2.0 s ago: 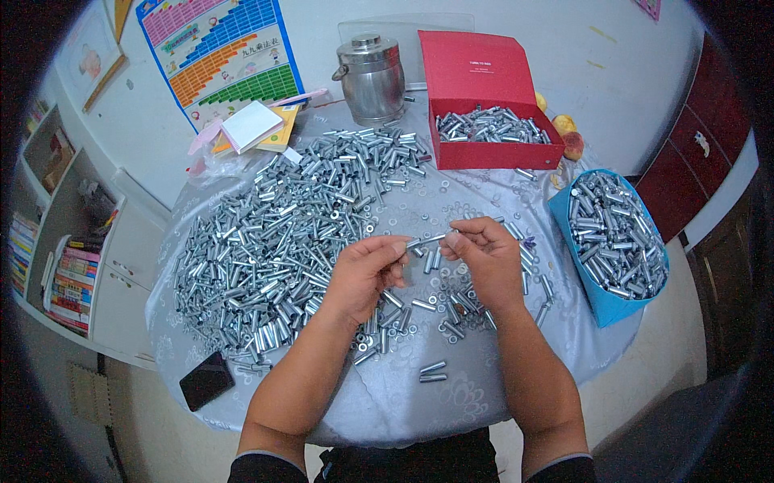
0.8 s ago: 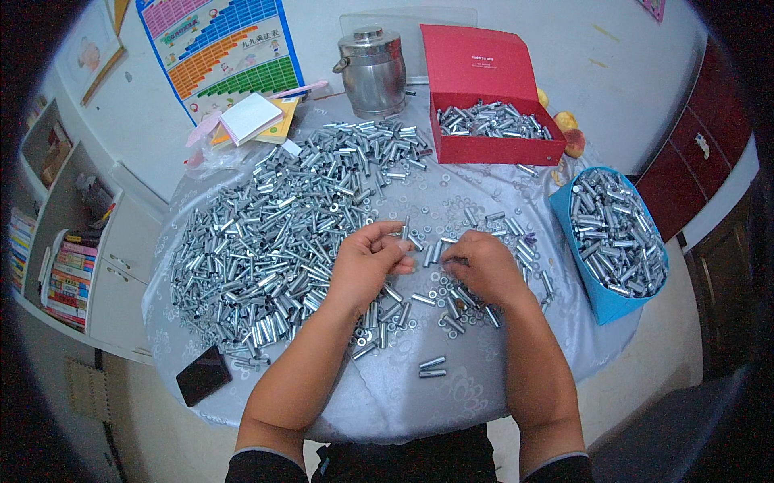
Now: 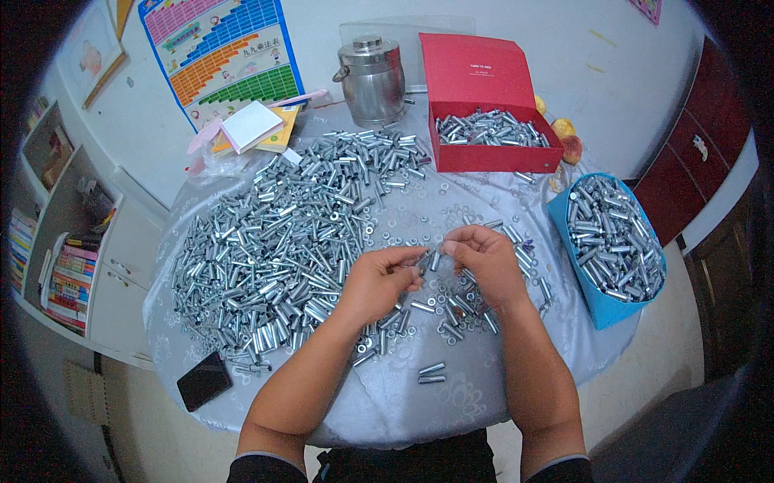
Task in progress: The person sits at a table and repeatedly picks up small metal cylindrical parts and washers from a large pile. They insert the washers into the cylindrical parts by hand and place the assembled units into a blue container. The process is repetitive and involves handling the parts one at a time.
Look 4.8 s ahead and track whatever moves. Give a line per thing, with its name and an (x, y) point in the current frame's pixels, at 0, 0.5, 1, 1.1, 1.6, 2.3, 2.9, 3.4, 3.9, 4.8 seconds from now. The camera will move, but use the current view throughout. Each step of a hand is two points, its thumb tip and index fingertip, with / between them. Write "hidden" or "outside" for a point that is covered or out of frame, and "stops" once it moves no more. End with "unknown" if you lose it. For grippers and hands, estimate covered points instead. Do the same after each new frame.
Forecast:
silver expansion bolt with sleeve: (426, 251) (428, 252) (431, 252) (431, 247) (422, 241) (427, 247) (425, 246) (416, 235) (420, 240) (426, 248)
left hand: (418, 272)/(425, 253) (419, 273)/(426, 255) (418, 260)/(423, 250) (413, 253)/(419, 249) (401, 244)/(408, 243) (406, 249)/(413, 248) (403, 248)/(413, 250) (394, 240)/(403, 241) (399, 244)/(406, 243) (406, 250)/(414, 248)
right hand: (449, 247)/(446, 243) (441, 254)/(438, 249) (447, 244)/(446, 244) (447, 242)/(447, 244) (438, 276)/(446, 269) (455, 236)/(449, 243) (443, 249)/(444, 247) (453, 276)/(454, 271) (446, 287)/(450, 280) (451, 248)/(451, 239)

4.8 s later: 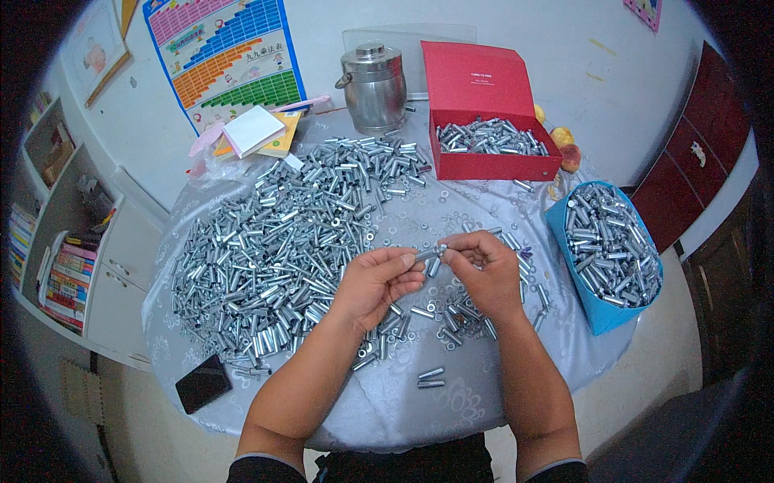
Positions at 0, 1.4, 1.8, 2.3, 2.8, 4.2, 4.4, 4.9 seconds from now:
silver expansion bolt with sleeve: (426, 255) (428, 257) (428, 255) (428, 256) (432, 260) (603, 290) (623, 287) (642, 233)
left hand: (406, 256)/(414, 254) (411, 258)/(415, 254) (411, 257)/(414, 254) (412, 258)/(415, 254) (416, 264)/(418, 255) (594, 294)/(598, 283) (618, 291)/(620, 279) (633, 233)/(638, 226)
right hand: (451, 255)/(450, 246) (450, 253)/(448, 259) (447, 251)/(446, 262) (448, 250)/(449, 266) (449, 249)/(449, 276) (616, 300)/(614, 292) (631, 298)/(629, 290) (650, 245)/(649, 239)

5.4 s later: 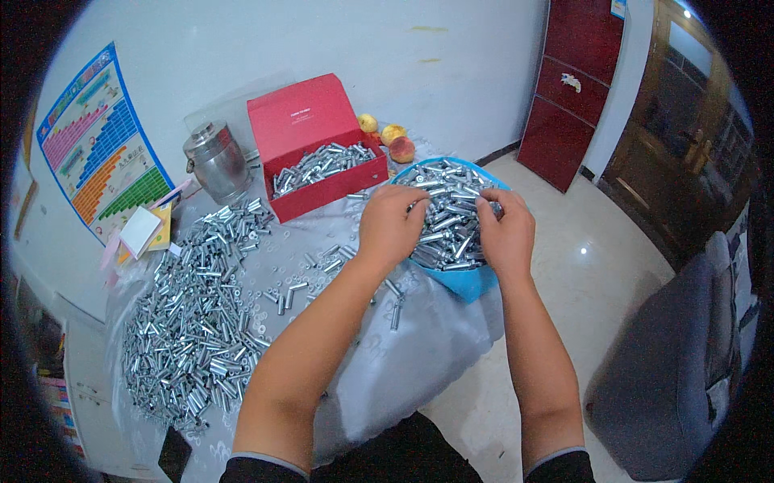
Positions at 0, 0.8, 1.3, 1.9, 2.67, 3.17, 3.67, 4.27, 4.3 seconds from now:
silver threaded bolt: hidden hidden hidden hidden (253, 305) (253, 309) (262, 299) (271, 301) (271, 301)
left hand: (423, 205)/(423, 198) (241, 288)/(245, 284) (245, 318)/(247, 310) (259, 344)/(259, 336) (253, 312)/(257, 304) (264, 315)/(262, 310) (262, 309)/(265, 301) (265, 314)/(272, 304) (265, 314)/(272, 304)
right hand: (482, 204)/(485, 198) (310, 267)/(311, 261) (290, 308)/(289, 293) (291, 311)/(275, 288) (289, 286)/(278, 288) (288, 285)/(281, 283) (291, 273)/(281, 279) (295, 270)/(290, 269) (295, 270)/(289, 269)

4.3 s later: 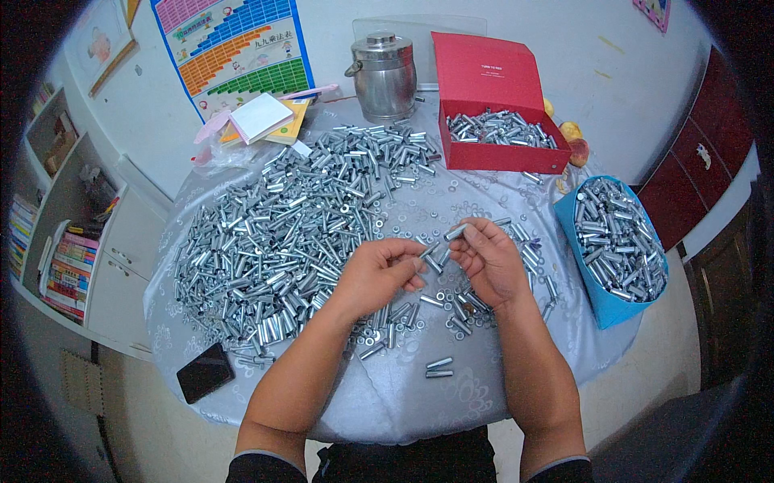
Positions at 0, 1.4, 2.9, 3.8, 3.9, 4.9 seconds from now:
silver metal sleeve: (456, 233) (429, 244) (421, 243) (435, 243) stops
left hand: (416, 263)/(426, 253) (418, 250)/(421, 240) (409, 247)/(414, 237) (418, 248)/(424, 244) stops
right hand: (472, 228)/(462, 223) (450, 243)/(441, 242) (459, 240)/(457, 239) (452, 244)/(447, 242) (452, 244)/(447, 242) (457, 243)/(454, 242)

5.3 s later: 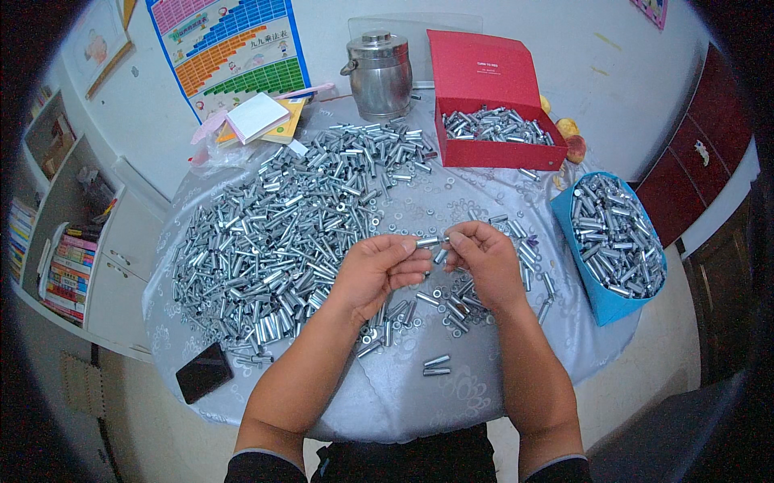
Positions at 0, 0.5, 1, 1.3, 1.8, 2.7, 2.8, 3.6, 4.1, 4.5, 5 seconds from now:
silver metal sleeve: (427, 242) (425, 243) (410, 231) (404, 227) (403, 226) (414, 235) (417, 235) (420, 240) stops
silver threaded bolt: (428, 242) (425, 243) (414, 231) (408, 227) (405, 226) (416, 235) (418, 235) (421, 240) stops
left hand: (407, 243)/(418, 241) (406, 242)/(417, 245) (389, 230)/(401, 230) (384, 228)/(396, 227) (380, 226)/(392, 224) (395, 235)/(404, 233) (396, 236)/(406, 233) (402, 238)/(410, 237) stops
right hand: (455, 236)/(447, 236) (443, 244)/(441, 240) (426, 302)/(430, 288) (423, 298)/(429, 289) (402, 284)/(409, 270) (437, 243)/(436, 225) (439, 241)/(437, 224) (442, 241)/(439, 239) (442, 244)/(442, 251) (445, 234)/(439, 246) (446, 233)/(439, 247)

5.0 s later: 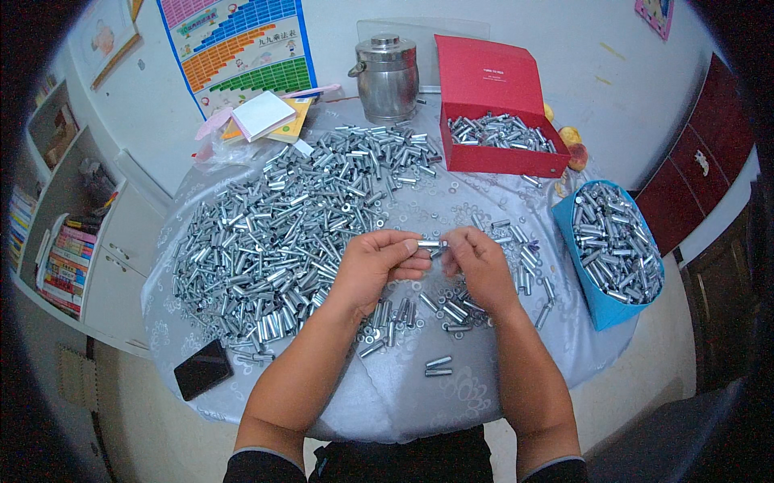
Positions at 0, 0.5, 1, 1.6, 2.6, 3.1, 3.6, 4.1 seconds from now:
silver metal sleeve: (428, 244) (429, 244) (431, 245) (519, 259) hidden hidden hidden hidden
silver threaded bolt: (428, 244) (429, 244) (431, 245) (519, 259) hidden hidden hidden hidden
left hand: (411, 242)/(420, 240) (412, 244)/(421, 240) (419, 248)/(426, 239) (503, 254)/(506, 249) (608, 214)/(611, 204) (497, 207)/(497, 205) (395, 227)/(399, 224) (384, 256)/(380, 251)
right hand: (451, 236)/(443, 249) (448, 240)/(444, 252) (454, 241)/(448, 247) (533, 267)/(531, 262) (644, 235)/(646, 234) (571, 230)/(577, 228) (468, 243)/(473, 236) (458, 254)/(464, 244)

